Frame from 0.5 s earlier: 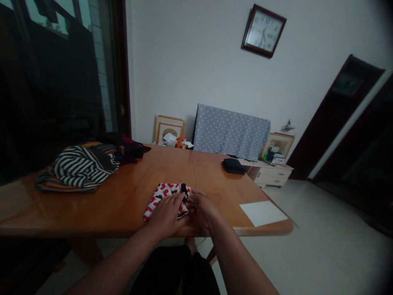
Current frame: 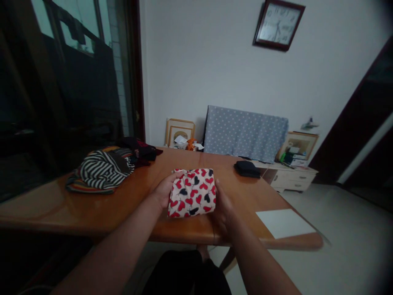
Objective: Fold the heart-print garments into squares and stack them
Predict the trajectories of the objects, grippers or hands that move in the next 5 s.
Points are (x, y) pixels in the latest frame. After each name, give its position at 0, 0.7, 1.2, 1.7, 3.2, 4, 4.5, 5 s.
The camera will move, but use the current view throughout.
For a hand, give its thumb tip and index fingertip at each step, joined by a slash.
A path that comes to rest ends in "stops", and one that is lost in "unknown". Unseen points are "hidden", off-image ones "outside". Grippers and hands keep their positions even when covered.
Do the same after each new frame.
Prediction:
heart-print garment with black cuffs: (192, 193) (191, 201) stops
left hand: (187, 176)/(194, 179) (186, 185)/(193, 189) (184, 185)/(192, 188) (185, 186)/(190, 187) (184, 185)/(192, 187) (182, 180)/(192, 187) (185, 187)/(190, 190) (185, 187)/(192, 190)
right hand: (216, 181)/(201, 185) (204, 196)/(201, 193) (204, 196)/(201, 193) (205, 195)/(202, 192) (205, 194)/(201, 193) (205, 195)/(202, 194) (202, 193)/(197, 194) (202, 195)/(199, 192)

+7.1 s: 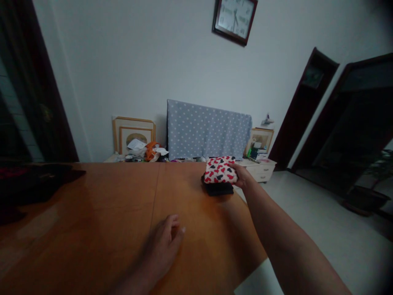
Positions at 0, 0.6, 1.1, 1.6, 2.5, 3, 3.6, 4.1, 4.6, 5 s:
left hand: (184, 230)/(180, 219) (183, 229)/(179, 219) (182, 228)/(178, 220) (183, 228)/(180, 222) (183, 228)/(180, 222) (184, 227)/(181, 222) (184, 228)/(182, 224) (184, 228)/(184, 229) (183, 228)/(182, 232) (184, 230)/(186, 228)

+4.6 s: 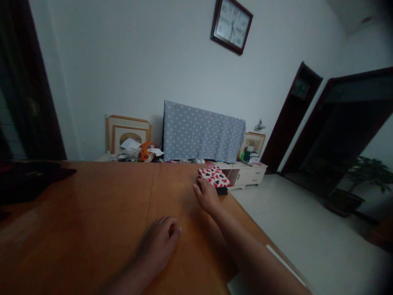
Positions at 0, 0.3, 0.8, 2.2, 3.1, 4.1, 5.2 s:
left hand: (179, 227)/(178, 231) (180, 228)/(181, 227) (177, 231)/(182, 228) (173, 231)/(179, 229) (171, 227)/(179, 227) (170, 226)/(178, 228) (174, 230)/(176, 233)
right hand: (195, 186)/(197, 180) (176, 211)/(174, 213) (173, 220)/(170, 225) (169, 229)/(165, 225) (159, 229)/(158, 227) (165, 227)/(161, 228) unknown

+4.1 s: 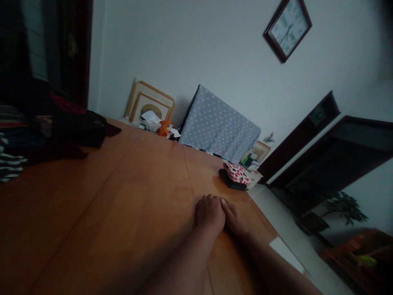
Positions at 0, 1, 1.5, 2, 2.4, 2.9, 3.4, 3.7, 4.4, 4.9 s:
heart-print garment with black cuffs: (237, 174) (237, 174) (236, 172) (238, 172) (243, 171) (266, 219) (258, 267) (200, 241) (188, 235) (197, 243)
left hand: (219, 201)/(220, 205) (218, 206)/(219, 209) (221, 205)/(220, 210) (220, 205)/(220, 210) (219, 206)/(219, 209) (218, 198)/(219, 199) (273, 258)/(248, 226) (192, 247)/(189, 223) (220, 261)/(206, 230) (195, 221)/(190, 217)

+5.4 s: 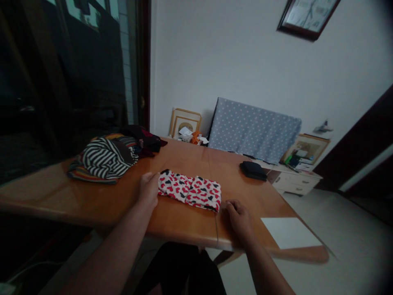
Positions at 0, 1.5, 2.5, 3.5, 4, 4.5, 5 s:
heart-print garment with black cuffs: (190, 191) (198, 191) (197, 192) (207, 195) (206, 195) (205, 195) (204, 192)
left hand: (159, 173)/(157, 171) (213, 185)/(215, 183) (212, 197)/(210, 188) (211, 197)/(209, 188) (214, 200)/(209, 188) unknown
right hand: (230, 204)/(226, 205) (245, 197)/(244, 196) (223, 199)/(234, 199) (287, 210)/(284, 209) (292, 217)/(291, 218) (291, 214)/(289, 215) (272, 200)/(267, 198)

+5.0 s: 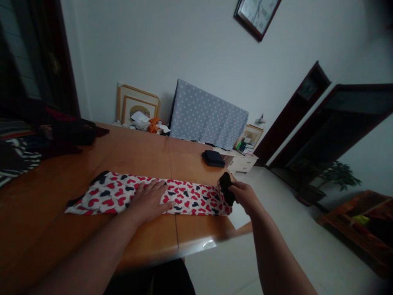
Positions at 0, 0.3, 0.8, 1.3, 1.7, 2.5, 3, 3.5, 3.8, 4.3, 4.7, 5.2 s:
heart-print garment with black cuffs: (161, 195) (157, 195) (156, 195) (158, 194) (156, 195) (153, 195) (153, 195) (154, 195) (155, 195) (144, 195) (142, 195) (140, 195)
right hand: (230, 189)/(226, 188) (213, 194)/(209, 192) (215, 194)/(211, 191) (239, 193)/(235, 192) (213, 194)/(210, 191) (203, 194)/(201, 186) (222, 187)/(220, 188) (219, 197)/(220, 201) (219, 191)/(220, 193) (198, 182)/(200, 184) (180, 186)/(182, 187) (175, 188)/(174, 181)

